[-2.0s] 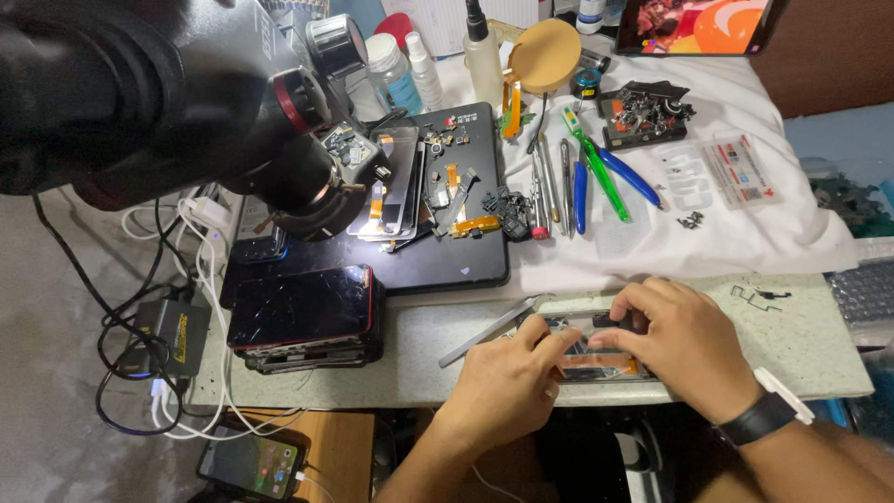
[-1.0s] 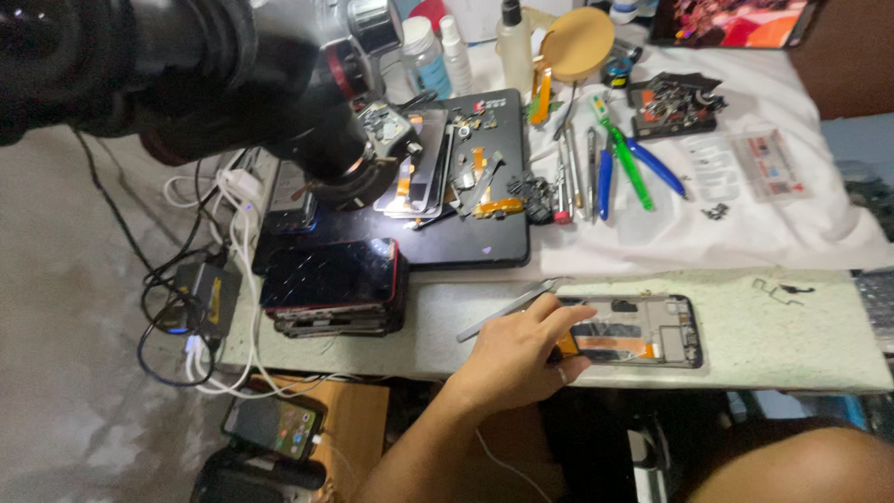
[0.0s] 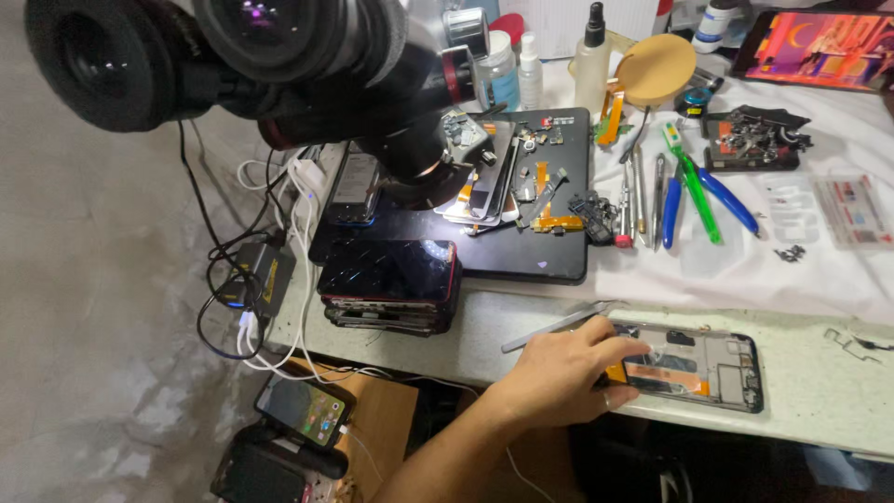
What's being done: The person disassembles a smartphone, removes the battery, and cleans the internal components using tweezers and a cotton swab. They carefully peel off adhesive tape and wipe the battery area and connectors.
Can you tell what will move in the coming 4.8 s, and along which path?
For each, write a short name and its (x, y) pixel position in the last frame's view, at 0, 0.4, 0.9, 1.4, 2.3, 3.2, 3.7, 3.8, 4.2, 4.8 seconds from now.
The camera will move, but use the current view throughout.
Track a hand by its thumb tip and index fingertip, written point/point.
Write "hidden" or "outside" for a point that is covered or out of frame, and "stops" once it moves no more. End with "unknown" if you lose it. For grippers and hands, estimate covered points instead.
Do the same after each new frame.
opened smartphone chassis: (679, 363) (679, 363) (679, 363) (651, 352) (648, 350) (645, 348) (643, 343) (644, 343) (649, 338) (686, 311)
orange flex cable with small board: (616, 372) (594, 345) (564, 308) (529, 267) (525, 283) stops
curved silver tweezers: (553, 326) (553, 326) (553, 326) (553, 326) (551, 317) (547, 313) (535, 323) (535, 327) (518, 323) (543, 313)
left hand: (627, 402)/(642, 351) (668, 455)/(692, 459) (580, 362)/(588, 361) (503, 262)/(518, 262) (510, 333)/(522, 311) (526, 336)/(542, 310) (509, 339)/(524, 314) (534, 347)/(539, 334) (598, 478)/(593, 465) (518, 330)/(535, 306)
right hand: (669, 375)/(658, 352) (693, 388)/(677, 365) (716, 406)/(698, 381) (682, 338)/(678, 316) (659, 349)/(658, 328) (614, 382)/(619, 321) (614, 382)/(621, 322) (614, 383)/(621, 319) (653, 379)/(643, 303) (730, 336)/(691, 295)

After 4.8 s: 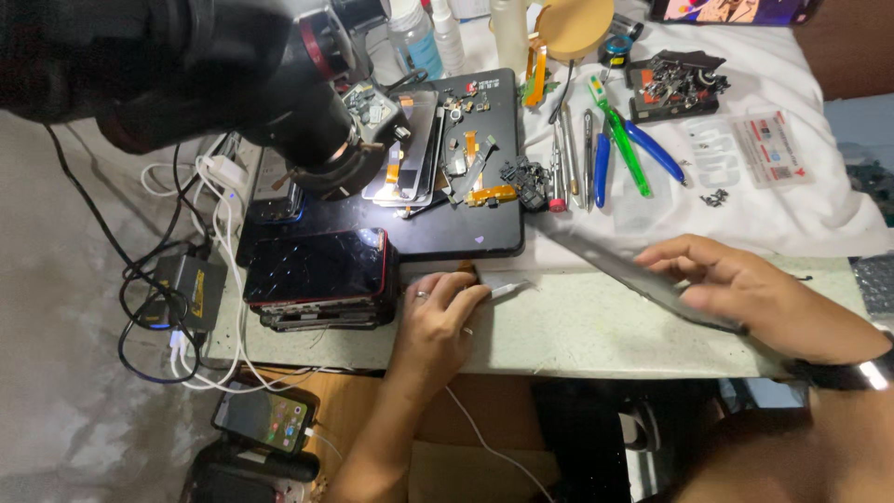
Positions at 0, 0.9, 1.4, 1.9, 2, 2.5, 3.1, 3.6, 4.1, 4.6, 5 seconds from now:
opened smartphone chassis: (636, 275) (607, 291) (610, 340) (607, 303) (607, 301) (610, 304) stops
curved silver tweezers: (492, 293) (476, 291) (473, 290) (476, 286) (476, 286) (434, 294) stops
red-capped precision screwdriver: (556, 177) (556, 177) (556, 177) (556, 177) (556, 177) (556, 177) (556, 177) (556, 177) (560, 182) (627, 280) (581, 265)
left hand: (471, 313)/(486, 286) (453, 318)/(468, 282) (458, 307)/(468, 287) (453, 311)/(468, 281) (458, 310)/(467, 281) (464, 327)/(476, 306) (534, 187)/(529, 185) (557, 231)/(554, 204) (559, 195)/(548, 187) (570, 304)/(561, 284) (574, 268)/(558, 235)
right hand: (679, 297)/(642, 258) (627, 338)/(613, 274) (655, 381)/(619, 327) (629, 347)/(609, 290) (625, 346)/(605, 288) (628, 304)/(623, 281) (524, 448)/(519, 432) (518, 442)/(514, 433) (510, 438)/(527, 424) (627, 277)/(622, 245) (587, 291)/(588, 276)

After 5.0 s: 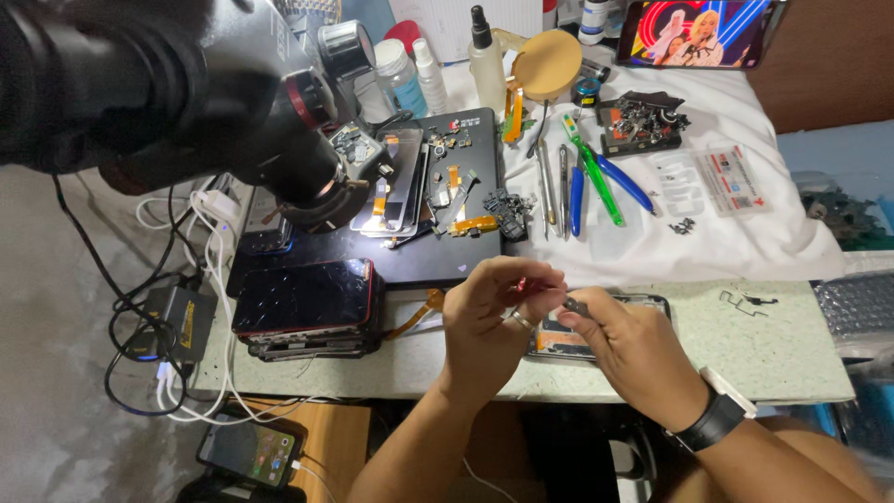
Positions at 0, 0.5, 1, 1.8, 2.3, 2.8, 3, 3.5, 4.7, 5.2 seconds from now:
opened smartphone chassis: (595, 328) (591, 329) (586, 346) (592, 346) (594, 347) (606, 349) stops
red-capped precision screwdriver: (556, 296) (460, 279) (495, 293) (528, 295) (538, 312) (544, 302) (540, 304) (535, 293) (546, 280) (542, 286)
left hand: (557, 295)/(540, 265) (437, 275)/(411, 262) (496, 301)/(480, 287) (536, 302)/(526, 289) (542, 304)/(538, 287) (543, 299)/(541, 278) (544, 311)/(542, 282) (536, 311)/(540, 286) (541, 305)/(538, 276) (538, 307)/(534, 278)
right hand: (572, 315)/(572, 301) (583, 332)/(581, 307) (565, 378)/(564, 315) (566, 367)/(555, 307) (563, 369)/(556, 307) (556, 363)/(549, 315) (551, 369)/(542, 321) (552, 365)/(544, 319) (552, 358)/(544, 313) (547, 356)/(543, 313)

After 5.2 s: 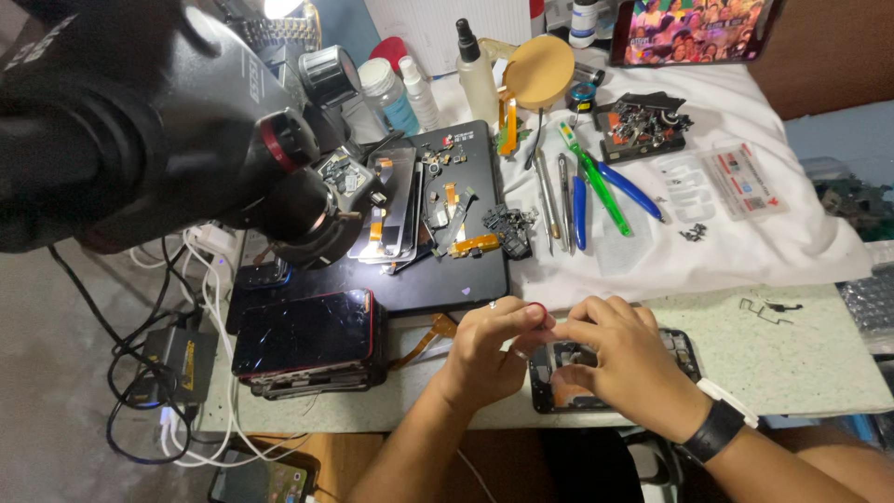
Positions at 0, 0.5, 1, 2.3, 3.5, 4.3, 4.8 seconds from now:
right hand: (554, 379)/(548, 332) (554, 382)/(548, 335) (553, 385)/(544, 336) (539, 351)/(548, 332) (543, 346)/(552, 337) (550, 349)/(552, 335) (558, 354)/(554, 338)

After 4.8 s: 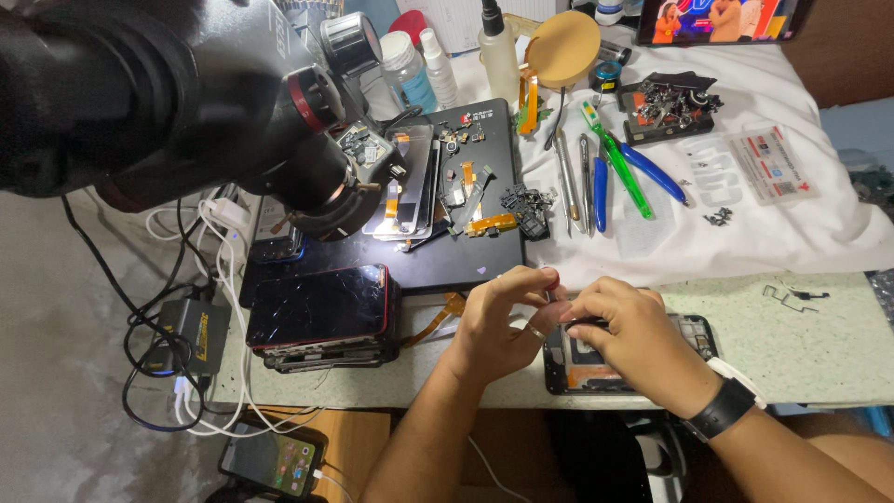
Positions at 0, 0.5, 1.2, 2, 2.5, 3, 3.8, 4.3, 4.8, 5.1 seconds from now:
red-capped precision screwdriver: (555, 299) (545, 297) (498, 272) (541, 304) (540, 308) (540, 305) (547, 303) (549, 310) (544, 300) (544, 300)
left hand: (568, 310)/(549, 269) (556, 302)/(529, 267) (512, 277)/(458, 253) (549, 303)/(532, 277) (551, 306)/(535, 283) (553, 310)/(532, 283) (552, 313)/(540, 288) (561, 317)/(540, 291) (550, 300)/(534, 278) (548, 303)/(529, 282)
right hand: (572, 333)/(569, 317) (562, 335)/(567, 319) (637, 237)/(631, 231) (552, 349)/(553, 322) (550, 348)/(553, 320) (553, 344)/(551, 318) stops

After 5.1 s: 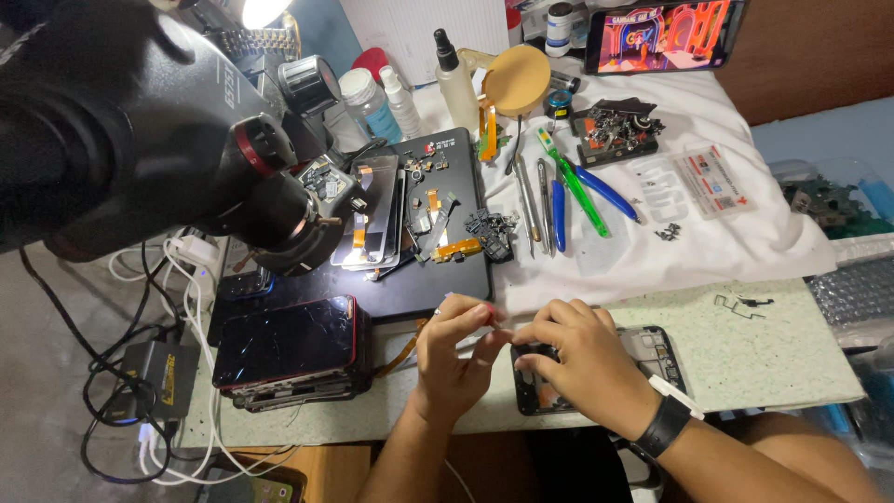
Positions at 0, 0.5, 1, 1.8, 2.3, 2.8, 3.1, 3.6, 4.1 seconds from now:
red-capped precision screwdriver: (500, 327) (509, 340) (510, 335) (495, 336) (486, 329) (494, 332) (488, 331) (479, 339) (471, 338)
left hand: (505, 329)/(483, 311) (527, 337)/(503, 320) (527, 337)/(510, 309) (515, 336)/(488, 310) (509, 332)/(467, 311) (514, 331)/(481, 309) (509, 331)/(473, 314) (499, 333)/(464, 323) (493, 328)/(454, 316)
right hand: (519, 365)/(515, 343) (525, 363)/(524, 343) (529, 360)/(527, 345) (527, 361)/(518, 343) (528, 362)/(521, 343) (526, 360)/(520, 341) (517, 357)/(514, 340) (520, 355)/(513, 345) (512, 348)/(518, 336)

